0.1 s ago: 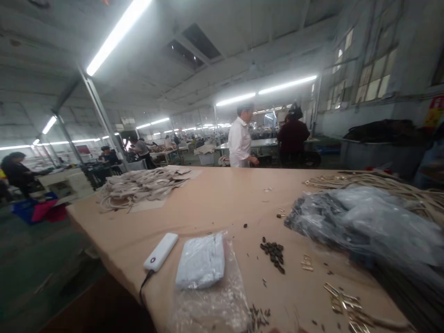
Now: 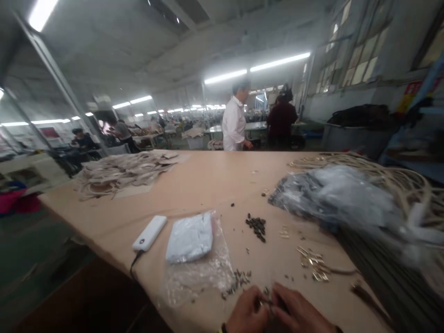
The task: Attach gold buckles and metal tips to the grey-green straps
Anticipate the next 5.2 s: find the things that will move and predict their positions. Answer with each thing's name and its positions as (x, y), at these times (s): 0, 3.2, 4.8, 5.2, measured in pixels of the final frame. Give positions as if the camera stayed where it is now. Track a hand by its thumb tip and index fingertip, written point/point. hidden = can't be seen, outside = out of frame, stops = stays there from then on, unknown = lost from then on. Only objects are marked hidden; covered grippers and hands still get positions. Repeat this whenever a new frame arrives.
grey-green strap: (267, 301) (285, 306) (281, 279) (281, 297)
left hand: (270, 303)/(269, 306) (290, 313)/(295, 316) unknown
right hand: (274, 306)/(273, 310) (298, 320)/(297, 332) (328, 311)/(318, 306) (293, 313)/(292, 317)

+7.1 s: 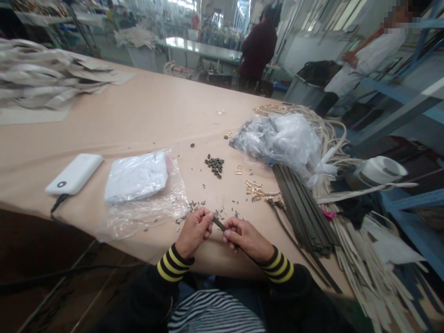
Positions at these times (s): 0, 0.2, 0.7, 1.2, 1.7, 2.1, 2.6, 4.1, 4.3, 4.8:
grey-green strap: (219, 224) (219, 225) (222, 223) (221, 215) (219, 219) (222, 218) (226, 210) (227, 212) stops
small grey-green keeper loop: hidden hidden hidden hidden hidden hidden (215, 167) (222, 210) (224, 213) (232, 208)
left hand: (216, 212)/(210, 221) (219, 215)/(213, 225) (222, 226)/(225, 222) (215, 216)/(214, 219) (215, 212)/(214, 214) (220, 215)/(218, 221) (219, 176)/(222, 178) (222, 207)/(216, 205) (226, 211)/(220, 208) (229, 211)/(226, 216)
right hand: (221, 233)/(223, 234) (219, 231)/(221, 231) (221, 226)/(222, 227) (222, 224)/(223, 224) (221, 225)/(221, 226) (222, 221)/(226, 225) (227, 213)/(230, 219) (233, 216)/(231, 221) (232, 218)/(231, 222) (226, 214)/(224, 214)

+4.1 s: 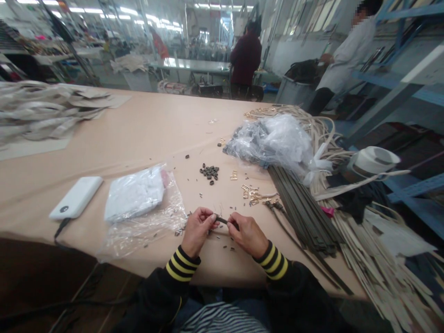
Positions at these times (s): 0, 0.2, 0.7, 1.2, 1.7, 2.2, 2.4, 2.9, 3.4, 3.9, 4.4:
grey-green strap: (223, 220) (224, 223) (221, 223) (233, 206) (237, 202) (247, 200) (238, 208) (231, 216) (230, 236) (231, 239) (231, 242)
gold buckle: (233, 178) (233, 178) (233, 178) (233, 178) (234, 176) (238, 203) (233, 220) (226, 231) (221, 228) (220, 232) (221, 235)
small grey-green keeper loop: (218, 218) (221, 221) (229, 215) (236, 210) (239, 207) hidden hidden hidden hidden hidden hidden
left hand: (217, 215)/(212, 214) (222, 219)/(217, 217) (225, 219)/(223, 224) (222, 192)/(223, 196) (235, 178)/(236, 176) (239, 199)/(237, 202) (235, 213)/(232, 218) (228, 224)/(226, 231) (220, 225)/(218, 232) (220, 226)/(217, 235) (219, 230)/(218, 238)
right hand: (230, 224)/(228, 229) (229, 225)/(229, 230) (223, 222)/(221, 223) (237, 213)/(237, 218) (240, 208)/(240, 212) (242, 208)/(244, 211) (234, 218)/(237, 221) (226, 227)/(229, 228) (232, 237)/(233, 246) (234, 242)/(234, 247) (232, 243)/(233, 249)

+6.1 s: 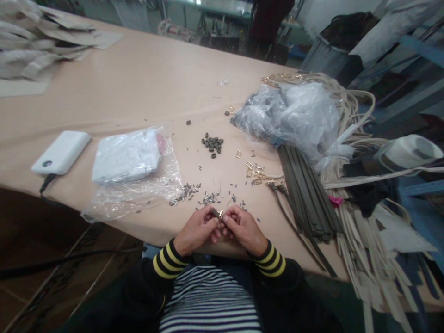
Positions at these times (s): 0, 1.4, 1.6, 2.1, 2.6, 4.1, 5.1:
grey-green strap: (215, 213) (209, 209) (209, 208) (209, 207) (206, 206) (211, 213) (218, 225)
gold buckle: (221, 216) (217, 214) (218, 214) (219, 213) (216, 211) (218, 214) (216, 224)
left hand: (223, 219)/(220, 222) (216, 210)/(213, 213) (218, 210)/(215, 212) (220, 210)/(216, 214) (217, 206)/(214, 214) (217, 216)/(218, 214) (215, 227)/(213, 228)

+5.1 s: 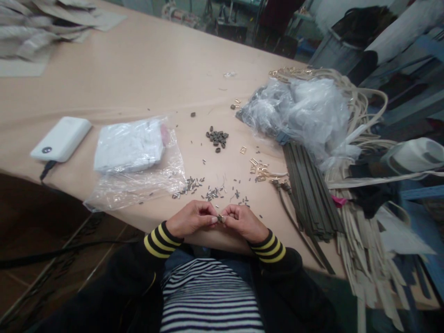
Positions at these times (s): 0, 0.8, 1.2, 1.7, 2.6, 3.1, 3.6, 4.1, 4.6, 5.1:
grey-green strap: (221, 219) (225, 213) (223, 215) (231, 211) (256, 191) (226, 175) (224, 175) (222, 187) (218, 189) (216, 191)
gold buckle: (219, 218) (220, 212) (220, 212) (220, 211) (209, 182) (204, 182) (203, 182) (206, 189) (206, 191) (207, 193)
small grey-green keeper loop: (218, 150) (218, 150) (218, 150) (218, 150) (218, 150) (215, 149) (217, 156) (217, 186) (217, 188) (213, 192)
left hand: (219, 221)/(216, 223) (224, 217)/(216, 213) (224, 218)/(215, 211) (223, 209)/(214, 207) (211, 181)/(206, 187) (208, 179)/(204, 187) (207, 180)/(203, 187) (208, 187)/(206, 194) (208, 189)/(205, 195) (210, 190)/(206, 195)
right hand: (221, 219)/(222, 221) (220, 218)/(219, 216) (223, 219)/(223, 219) (228, 214)/(227, 214) (219, 185)/(215, 186) (217, 150)/(214, 151) (219, 157)/(214, 157) (223, 186)/(215, 185) (220, 189)/(215, 188) (217, 191)/(215, 192)

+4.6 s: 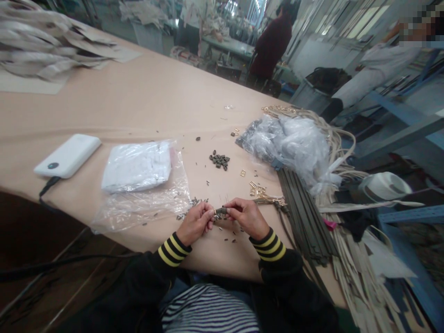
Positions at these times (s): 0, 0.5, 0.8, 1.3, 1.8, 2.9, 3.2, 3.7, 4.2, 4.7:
grey-green strap: (225, 211) (223, 213) (254, 206) (253, 206) (245, 209) (224, 220) (231, 223) (241, 222) (281, 205) (248, 213)
gold buckle: (214, 213) (215, 215) (213, 215) (215, 214) (217, 214) (215, 218) (223, 222) (234, 220) (265, 197) (232, 210)
small grey-green keeper loop: hidden hidden hidden hidden (233, 212) hidden hidden hidden (278, 203) (242, 211)
small grey-green keeper loop: (223, 210) (220, 214) (220, 215) (221, 215) (222, 215) (222, 219) (229, 222) (239, 222) (274, 200) (237, 210)
left hand: (215, 210)/(212, 216) (218, 212)/(213, 216) (217, 212)/(216, 217) (223, 218)/(220, 218) (221, 215)/(216, 217) (223, 221)/(221, 223) (232, 225)/(227, 225) (242, 225)/(237, 224) (240, 211)/(239, 206) (241, 215)/(243, 210)
right hand: (226, 210)/(222, 210) (224, 213)/(222, 213) (225, 216)/(224, 216) (222, 215)/(222, 218) (238, 211)/(235, 202) (229, 223)/(229, 228) (232, 227)/(236, 232) (243, 227)/(242, 230) (281, 207)/(282, 213) (257, 212)/(254, 211)

